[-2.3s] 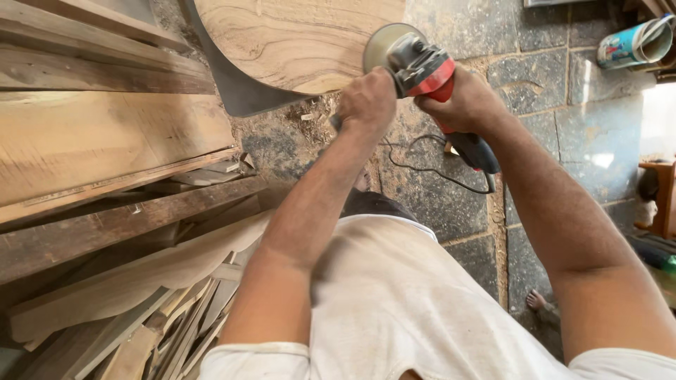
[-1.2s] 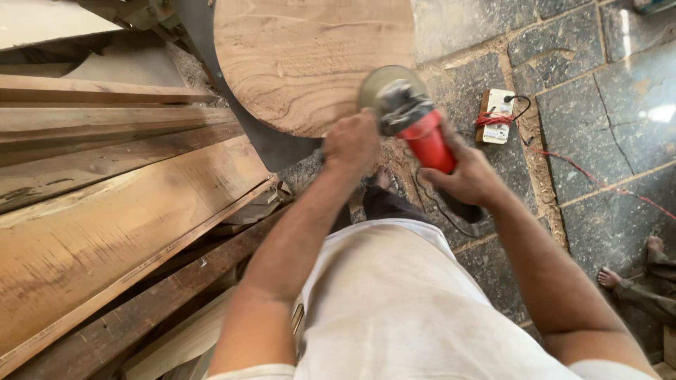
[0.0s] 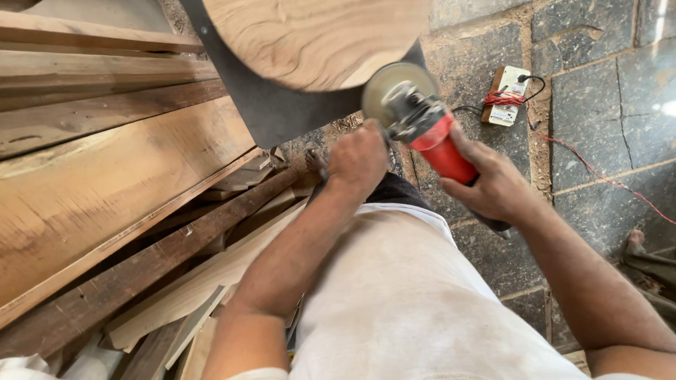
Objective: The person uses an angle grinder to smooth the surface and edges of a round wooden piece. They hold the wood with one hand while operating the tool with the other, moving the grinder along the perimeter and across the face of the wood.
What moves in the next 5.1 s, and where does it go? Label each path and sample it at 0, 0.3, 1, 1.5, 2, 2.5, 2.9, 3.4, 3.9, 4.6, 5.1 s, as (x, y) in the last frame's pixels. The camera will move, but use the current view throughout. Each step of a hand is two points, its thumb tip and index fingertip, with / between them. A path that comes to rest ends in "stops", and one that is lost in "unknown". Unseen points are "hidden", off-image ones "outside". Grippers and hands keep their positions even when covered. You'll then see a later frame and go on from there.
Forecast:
red and black angle grinder: (433, 137) (520, 148) (371, 26) outside (319, 26) outside outside outside outside outside outside
left hand: (376, 133)/(368, 136) (453, 112)/(440, 111) (325, 45)/(305, 38) outside (290, 49)/(265, 53) outside (268, 25)/(262, 31) outside outside outside outside
right hand: (444, 185)/(457, 125) (500, 184)/(573, 117) (379, 75)/outside outside (339, 68)/outside outside (337, 15)/outside outside outside outside outside

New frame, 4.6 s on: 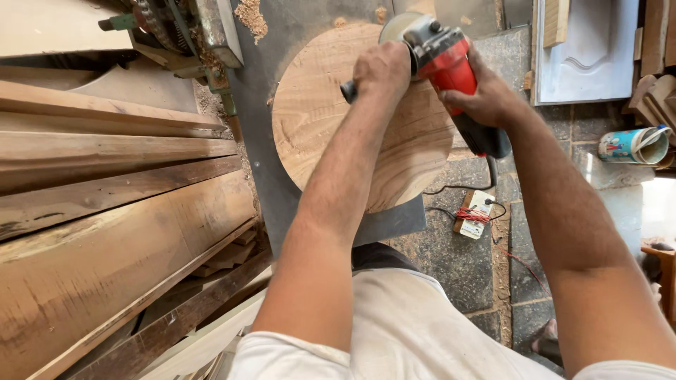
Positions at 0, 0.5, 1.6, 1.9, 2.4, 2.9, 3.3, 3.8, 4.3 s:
red and black angle grinder: (447, 66) (325, 74) (315, 102) (365, 81) (390, 114) (397, 127) (470, 127) (340, 177) (467, 148)
left hand: (387, 59)/(383, 59) (279, 98)/(275, 99) (269, 124)/(264, 124) (314, 82)/(310, 88) (336, 114)/(334, 120) (344, 131)/(342, 134) (420, 115)/(418, 117) (301, 174)/(290, 168) (428, 125)/(416, 121)
right hand: (441, 98)/(464, 32) (341, 106)/(337, 39) (328, 136)/(330, 69) (369, 115)/(388, 54) (389, 146)/(409, 90) (395, 159)/(414, 99) (460, 154)/(489, 102) (341, 207)/(365, 149) (456, 172)/(492, 131)

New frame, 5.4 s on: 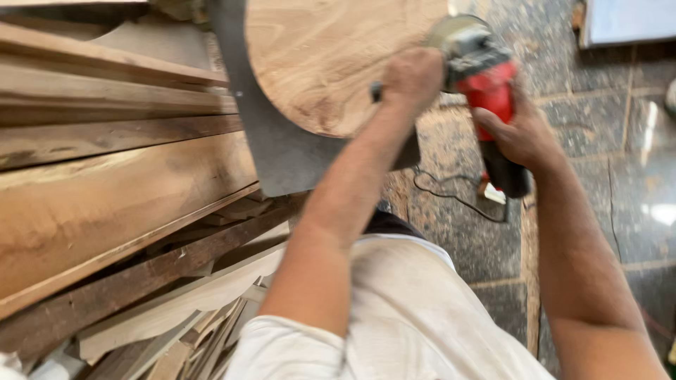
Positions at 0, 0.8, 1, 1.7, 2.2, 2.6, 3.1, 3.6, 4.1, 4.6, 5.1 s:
red and black angle grinder: (488, 90) (394, 145) (462, 139) (329, 54) outside outside outside (442, 50) (564, 198) (577, 186) (510, 142)
round wooden board with handle: (343, 42) (343, 42) (343, 42) (343, 42) (343, 42) (343, 42) (343, 42) (343, 42) (333, 32) (309, 97) (277, 94)
left hand: (434, 60)/(424, 70) (346, 164)/(337, 162) (404, 148)/(396, 149) (281, 70)/(278, 74) outside outside outside (394, 37)/(391, 40) outside (402, 158)/(429, 132) (334, 124)/(316, 100)
right hand: (474, 112)/(501, 71) (399, 176)/(406, 113) (465, 169)/(487, 110) (330, 80)/(338, 13) outside outside (431, 17)/outside (429, 81)/(462, 31) (541, 196)/(581, 184) (555, 192)/(598, 174) (495, 170)/(525, 127)

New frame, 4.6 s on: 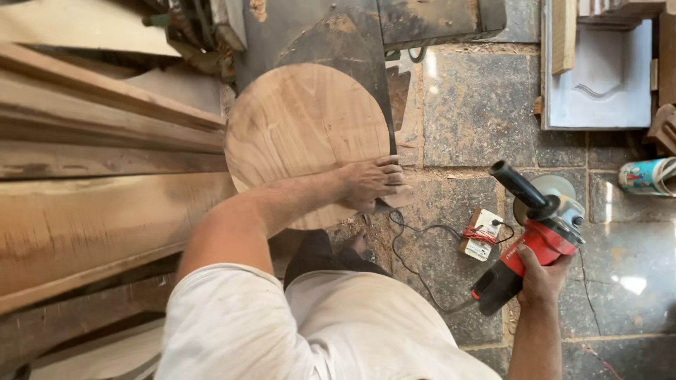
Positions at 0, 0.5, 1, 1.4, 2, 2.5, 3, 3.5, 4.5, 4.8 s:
red and black angle grinder: (539, 243) (479, 199) (399, 176) (349, 120) (351, 133) (366, 151) (369, 148) (356, 137) (373, 76) (355, 145)
round wooden board with handle: (307, 146) (275, 133) stops
left hand: (385, 205)/(409, 184) (327, 169)/(314, 148) (349, 203)/(341, 198) (308, 150)/(302, 152) (314, 164)/(311, 171) (330, 184)/(334, 194) (336, 180)/(330, 179) (327, 167)/(322, 172) (331, 92)/(328, 96) (320, 172)/(318, 176)
right hand: (521, 247)/(555, 233) (467, 222)/(491, 188) (408, 202)/(401, 147) (359, 144)/(356, 102) (369, 157)/(350, 112) (386, 176)/(361, 128) (385, 172)/(365, 126) (373, 160)/(361, 121) (373, 99)/(370, 60) (371, 171)/(364, 125)

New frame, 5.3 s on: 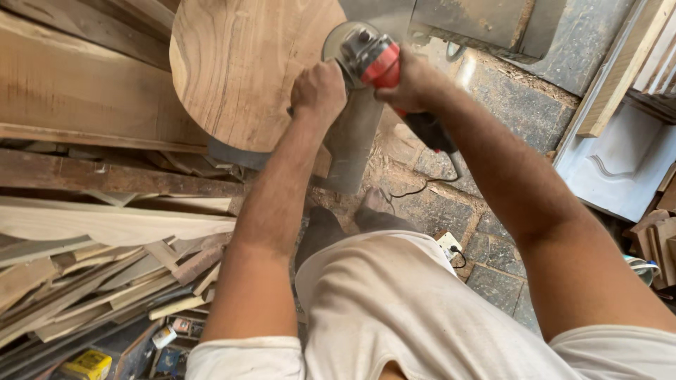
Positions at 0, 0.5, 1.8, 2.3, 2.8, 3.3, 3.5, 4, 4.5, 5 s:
red and black angle grinder: (382, 66) (333, 95) (307, 116) (376, 38) (311, 123) (369, 98) (397, 53) (289, 105) (317, 52) (369, 96)
left hand: (330, 79)/(330, 81) (292, 114)/(287, 113) (281, 141)/(265, 138) (324, 46)/(323, 48) (274, 145)/(266, 144) (318, 107)/(313, 108) (344, 54)/(344, 59) (256, 131)/(258, 135) (270, 72)/(273, 74) (319, 86)/(318, 93)
right hand: (380, 100)/(398, 57) (337, 127)/(352, 76) (316, 144)/(324, 94) (373, 74)/(392, 30) (314, 156)/(327, 98) (379, 132)/(384, 69) (402, 84)/(409, 14) (300, 133)/(288, 76) (317, 81)/(326, 17) (361, 123)/(383, 77)

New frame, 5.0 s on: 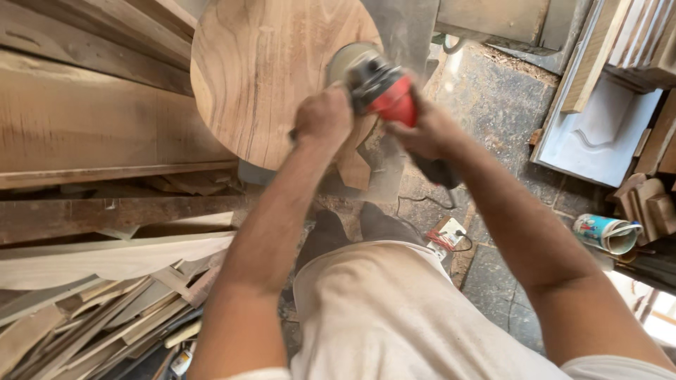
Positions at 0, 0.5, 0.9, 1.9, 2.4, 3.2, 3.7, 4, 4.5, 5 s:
red and black angle grinder: (393, 100) (375, 135) (384, 31) (389, 42) (360, 123) (321, 130) (274, 57) (385, 107) (511, 201) (485, 156)
round wooden board with handle: (286, 76) (286, 76) (286, 76) (286, 76) (286, 76) (286, 76) (286, 76) (286, 76) (294, 69) (346, 49)
left hand: (339, 94)/(337, 101) (323, 144)/(317, 142) (329, 51)/(324, 46) (334, 63)/(326, 56) (317, 144)/(308, 146) (280, 157)/(276, 158) (233, 90)/(232, 89) (332, 101)/(323, 96) (219, 76)/(194, 62) (246, 52)/(207, 39)
right hand: (390, 130)/(404, 80) (378, 164)/(392, 103) (391, 63)/(406, 2) (400, 73)/(410, 18) (374, 154)/(374, 92) (350, 164)/(327, 102) (299, 98)/(277, 24) (385, 147)/(401, 81) (484, 225)/(509, 207) (465, 190)/(488, 159)

